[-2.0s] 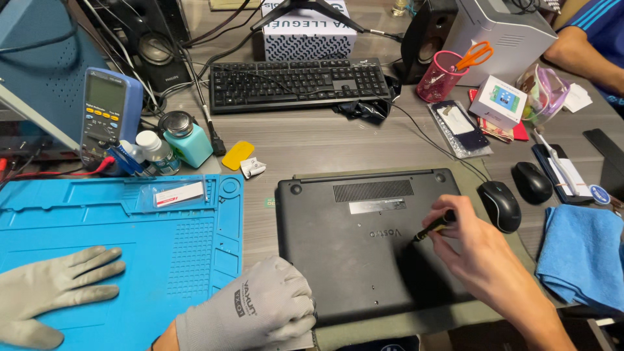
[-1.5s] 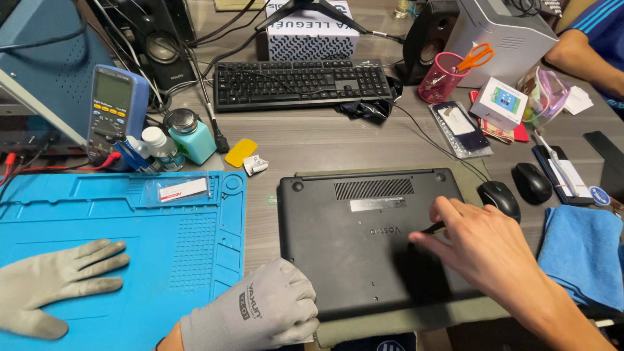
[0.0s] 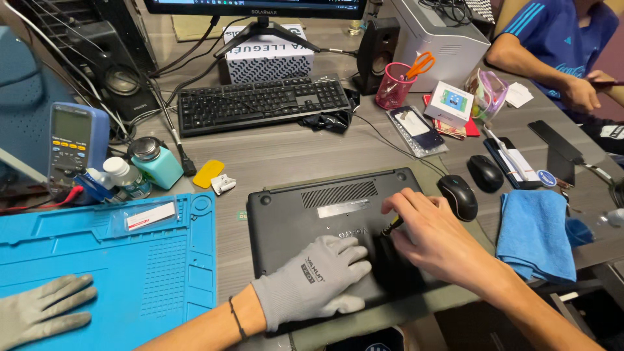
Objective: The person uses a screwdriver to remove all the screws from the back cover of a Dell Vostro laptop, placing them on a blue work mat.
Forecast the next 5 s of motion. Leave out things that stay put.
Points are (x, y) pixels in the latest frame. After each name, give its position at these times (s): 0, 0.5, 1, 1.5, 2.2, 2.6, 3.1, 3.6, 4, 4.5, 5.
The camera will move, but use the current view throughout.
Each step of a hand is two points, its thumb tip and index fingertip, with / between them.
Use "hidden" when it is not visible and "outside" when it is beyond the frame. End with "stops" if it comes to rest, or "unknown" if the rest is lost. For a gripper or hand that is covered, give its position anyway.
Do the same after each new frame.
black and yellow precision screwdriver: (394, 224) (392, 224) (401, 222) (398, 228) (401, 224) (409, 222) (402, 225) (399, 224) (395, 226) (405, 224) (405, 226)
left hand: (364, 303)/(357, 272) (368, 245)/(368, 232) (377, 244)/(379, 234) (376, 242)/(375, 232) (376, 241)/(377, 232) (369, 248)/(378, 235) stops
right hand: (391, 229)/(392, 217) (388, 227)/(393, 217) (395, 227)/(402, 221) (389, 228)/(403, 217) (392, 235)/(398, 220) (408, 229)/(410, 221) (400, 230)/(403, 222) (395, 227)/(402, 219) (390, 229)/(399, 218) (405, 226)/(414, 222) (401, 228)/(410, 226)

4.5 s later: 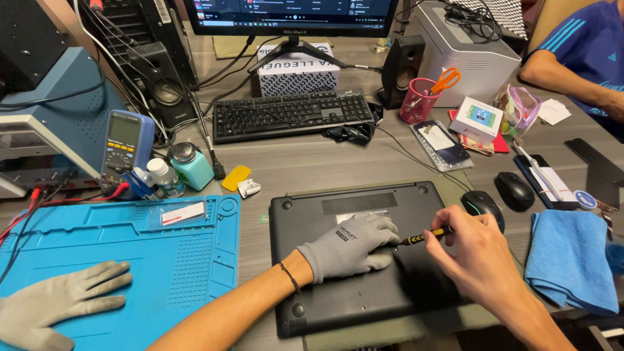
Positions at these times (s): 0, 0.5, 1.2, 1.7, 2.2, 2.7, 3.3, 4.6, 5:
black and yellow precision screwdriver: (427, 236) (427, 239) (426, 238) (388, 284) (382, 290) (381, 296) (378, 303) stops
left hand: (389, 258)/(399, 245) (389, 259)/(397, 247) (389, 259)/(398, 245) (301, 286)/(306, 278) (305, 330)/(304, 325) (303, 335)/(309, 326) (306, 332)/(310, 323) (309, 329)/(312, 320) (306, 326)/(311, 322)
right hand: (427, 238)/(436, 235) (423, 240)/(433, 238) (424, 240)/(435, 236) (386, 279)/(395, 279) (375, 288)/(386, 292) (361, 287)/(392, 296) (378, 313)/(384, 302) (380, 306)/(385, 299) (381, 300)/(388, 300)

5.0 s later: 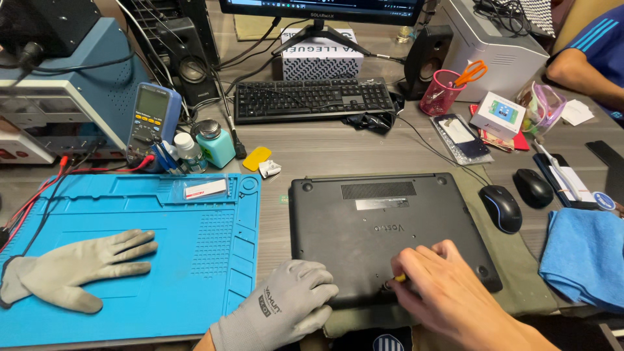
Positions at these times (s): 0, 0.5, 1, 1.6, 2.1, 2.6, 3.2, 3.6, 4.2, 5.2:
black and yellow precision screwdriver: (398, 280) (407, 277) (328, 245) (301, 233) (306, 234) (301, 233) (298, 234) (290, 233) (299, 233) (314, 277)
left hand: (325, 299)/(330, 295) (324, 298)/(328, 292) (292, 302)/(302, 290) (292, 302)/(293, 297) (291, 301)/(300, 288) (282, 271)/(278, 239) (305, 238)/(313, 223) (299, 247)/(289, 234) (303, 253)/(285, 237) (294, 315)/(303, 293)
right hand: (398, 279)/(406, 278) (398, 279)/(411, 274) (321, 247)/(332, 243) (297, 238)/(309, 237) (297, 250)/(316, 232) (293, 256)/(305, 233) (305, 242)/(301, 233) (299, 241)/(299, 236) (294, 241)/(307, 235) (305, 279)/(322, 279)

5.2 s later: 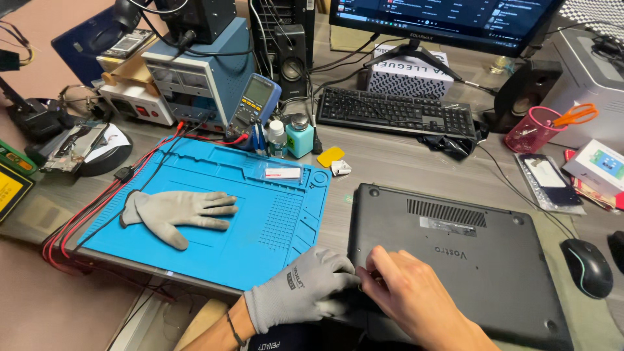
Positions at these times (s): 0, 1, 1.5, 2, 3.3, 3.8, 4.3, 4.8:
black and yellow precision screwdriver: (371, 275) (354, 278) (348, 280) (347, 281) (368, 280) (357, 282) (355, 282) (352, 285)
left hand: (344, 305)/(356, 287) (375, 294)/(353, 273) (357, 288)/(344, 278) (366, 292)/(347, 281) (343, 289)/(360, 272) (353, 308)/(359, 275) (347, 303)/(363, 272) (348, 305)/(359, 273)
right hand: (361, 274)/(379, 278) (355, 285)/(363, 282) (362, 289)/(366, 297) (371, 288)/(370, 298) (359, 287)/(377, 288) (354, 289)/(372, 287) (354, 296)/(384, 294) (358, 291)/(385, 291)

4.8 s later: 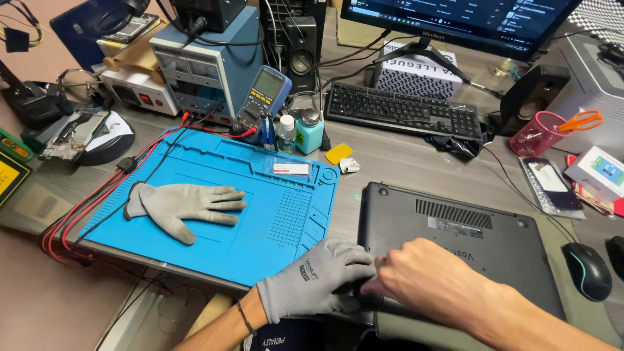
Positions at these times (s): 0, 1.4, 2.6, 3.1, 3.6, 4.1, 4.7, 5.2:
black and yellow precision screwdriver: (365, 284) (364, 285) (368, 285) hidden hidden hidden hidden (426, 278)
left hand: (362, 304)/(373, 273) (359, 299)/(367, 276) (358, 302)/(369, 271) (367, 288)/(363, 282) (368, 287)/(365, 279) (368, 285)/(368, 279) (376, 290)/(364, 280) (361, 258)/(360, 261)
right hand: (371, 289)/(398, 290) (381, 291)/(379, 280) (384, 280)/(384, 282) (381, 288)/(378, 284) (384, 280)/(388, 283) (381, 289)/(383, 288) (382, 290)/(386, 291) (442, 283)/(442, 277)

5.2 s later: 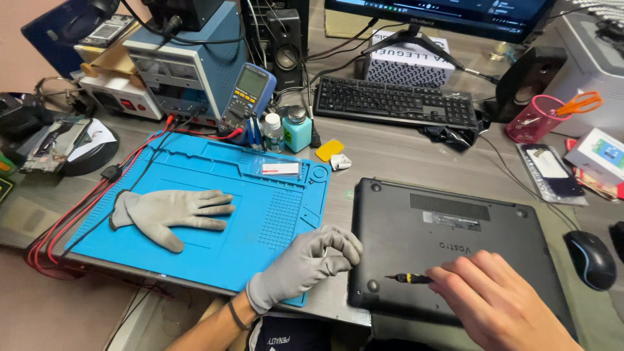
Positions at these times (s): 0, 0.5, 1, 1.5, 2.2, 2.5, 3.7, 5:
black and yellow precision screwdriver: (419, 279) (442, 303) (421, 297) (550, 318) outside outside (471, 300) (465, 298)
tiny laptop screw: (355, 263) (278, 207) (319, 190) hidden hidden hidden hidden hidden
left hand: (352, 260)/(351, 263) (276, 212)/(277, 211) (318, 195)/(318, 193) (359, 236)/(361, 234) (448, 311)/(469, 291) (429, 316)/(449, 263) (356, 311)/(407, 259) (360, 313)/(407, 259)
right hand: (436, 283)/(436, 277) (462, 297)/(456, 295) (441, 292)/(438, 290) (556, 328)/(559, 342) outside outside (470, 293)/(492, 312) (456, 305)/(465, 295)

